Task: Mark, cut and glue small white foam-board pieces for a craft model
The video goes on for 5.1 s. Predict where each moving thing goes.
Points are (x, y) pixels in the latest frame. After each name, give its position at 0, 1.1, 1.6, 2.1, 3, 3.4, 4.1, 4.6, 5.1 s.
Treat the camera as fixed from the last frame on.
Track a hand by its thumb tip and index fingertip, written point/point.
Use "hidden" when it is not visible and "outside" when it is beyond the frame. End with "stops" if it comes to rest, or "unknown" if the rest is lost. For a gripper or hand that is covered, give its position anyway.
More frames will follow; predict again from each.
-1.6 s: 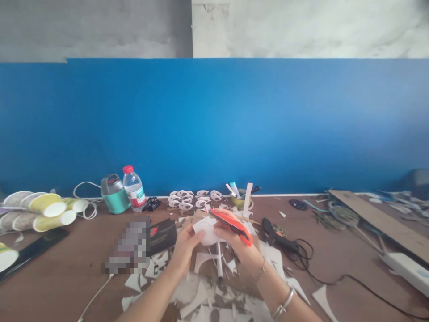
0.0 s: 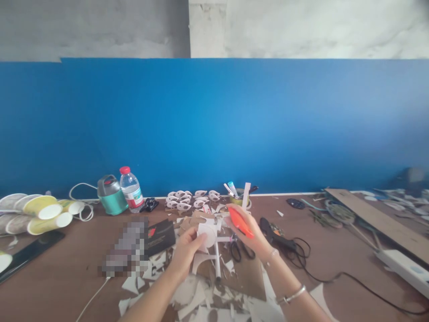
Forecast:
small white foam-board piece: (207, 234) (208, 235) (204, 230) (204, 230) (200, 225) (197, 224) (202, 228) stops
orange-red utility knife: (239, 222) (234, 222) (245, 229) (251, 236) (255, 241) stops
black-handled scissors: (239, 245) (239, 245) (239, 245) (239, 245) (230, 226) (219, 240) (216, 247) (217, 246) (221, 249)
left hand: (208, 233)/(208, 232) (207, 234)/(208, 236) (205, 231)/(204, 230) (205, 232)/(204, 229) (204, 229)/(202, 225) (201, 228)/(201, 223) (206, 232)/(208, 228) (205, 231)/(206, 228) (204, 231)/(204, 230)
right hand: (228, 224)/(226, 209) (218, 225)/(216, 211) (248, 233)/(233, 213) (256, 228)/(239, 220) (233, 231)/(223, 219) (210, 244)/(213, 236) (208, 255)/(212, 245) (208, 254)/(208, 248) (209, 254)/(210, 249)

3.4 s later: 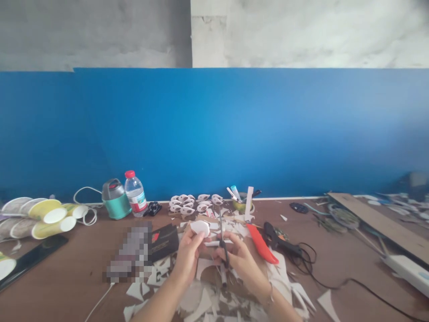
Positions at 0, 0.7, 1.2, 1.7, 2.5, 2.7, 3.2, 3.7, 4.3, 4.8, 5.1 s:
small white foam-board piece: (200, 229) (206, 233) (205, 232) (205, 231) (210, 239) (210, 239) (207, 240) (206, 236) (205, 236) stops
black-handled scissors: (223, 245) (221, 252) (222, 251) (225, 254) (225, 254) (225, 254) (228, 248) (224, 252) (223, 254) stops
left hand: (205, 232)/(205, 227) (210, 237)/(211, 232) (210, 236)/(210, 232) (208, 235)/(208, 234) (210, 241)/(213, 242) (210, 241)/(211, 241) (211, 241)/(211, 241) (208, 236)/(210, 237) (208, 235)/(208, 233) stops
right hand: (215, 249)/(217, 241) (213, 260)/(216, 250) (213, 259)/(212, 253) (214, 259)/(214, 255) (216, 261)/(216, 252) (215, 259)/(215, 253) (218, 249)/(218, 244) (218, 260)/(216, 255) (216, 266)/(212, 259) (214, 265)/(211, 261) (214, 264)/(208, 259)

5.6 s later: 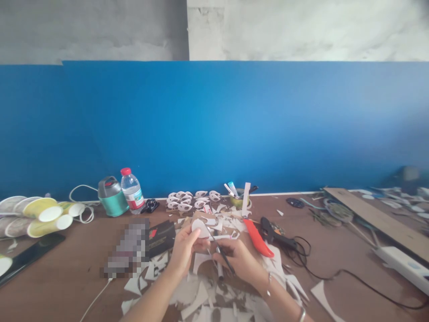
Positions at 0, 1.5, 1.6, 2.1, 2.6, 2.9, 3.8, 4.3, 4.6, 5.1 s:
small white foam-board piece: (200, 229) (202, 232) (202, 231) (204, 234) (204, 234) (203, 234) (199, 236) (196, 238) (195, 238) (196, 235)
left hand: (204, 228)/(205, 228) (205, 233)/(206, 232) (205, 232)/(205, 231) (207, 234)/(207, 232) (207, 233)/(207, 233) (206, 233)/(208, 232) (203, 232)/(205, 235) (201, 234)/(201, 237) (201, 236)/(198, 240) (198, 232)/(199, 235)
right hand: (214, 257)/(211, 258) (215, 253)/(212, 251) (215, 254)/(212, 251) (218, 253)/(212, 250) (220, 253)/(213, 251) (220, 253)/(213, 250) (226, 250)/(220, 253) (229, 254)/(224, 259) (228, 254)/(224, 259) (216, 256)/(213, 255)

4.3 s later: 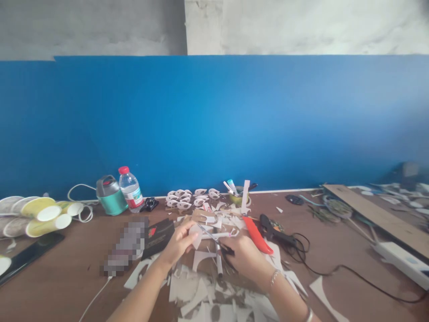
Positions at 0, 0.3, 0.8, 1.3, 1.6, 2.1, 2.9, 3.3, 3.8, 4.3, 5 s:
small white foam-board piece: (196, 235) (194, 236) (195, 232) (198, 234) (197, 234) (195, 236) (196, 231) (196, 231) (196, 231) (207, 242) (212, 233)
black-handled scissors: (219, 244) (219, 245) (217, 245) (215, 244) (216, 245) (218, 247) (220, 248) (220, 248) (220, 248) (223, 239) (225, 237)
left hand: (201, 232)/(201, 235) (200, 234)/(198, 238) (198, 229)/(199, 233) (199, 231)/(201, 235) (199, 231)/(199, 236) (199, 233)/(199, 237) (199, 236)/(199, 238) (200, 236)/(199, 238) (201, 234)/(200, 237) (216, 249)/(213, 239) (210, 235)/(211, 236)
right hand: (229, 251)/(224, 256) (228, 251)/(223, 256) (215, 253)/(212, 252) (215, 254)/(212, 255) (216, 253)/(212, 256) (219, 254)/(218, 260) (220, 256)/(215, 256) (219, 255)/(215, 256) (218, 253)/(217, 258) (211, 242)/(216, 242) (215, 238)/(219, 243)

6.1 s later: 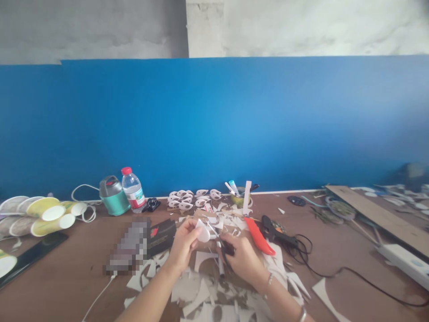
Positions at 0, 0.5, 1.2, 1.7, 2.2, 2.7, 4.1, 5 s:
right hand: (220, 248)/(215, 246) (228, 252)/(217, 245) (229, 250)/(221, 248) (231, 250)/(224, 250) (228, 248)/(220, 244) (222, 250)/(217, 251) (222, 245)/(218, 243) (220, 249)/(217, 254)

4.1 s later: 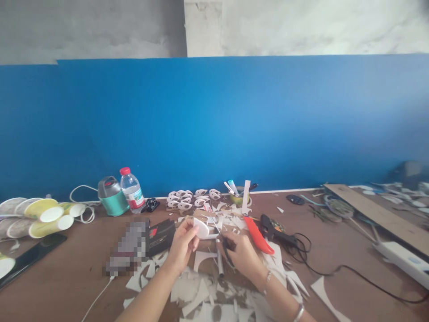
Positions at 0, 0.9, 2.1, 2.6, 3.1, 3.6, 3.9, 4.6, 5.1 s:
right hand: (221, 245)/(217, 242) (219, 248)/(217, 254) (228, 249)/(218, 237) (228, 249)/(218, 238) (229, 248)/(221, 244) (220, 246)/(216, 247) (220, 247)/(216, 248) (223, 248)/(219, 253) (226, 250)/(223, 257)

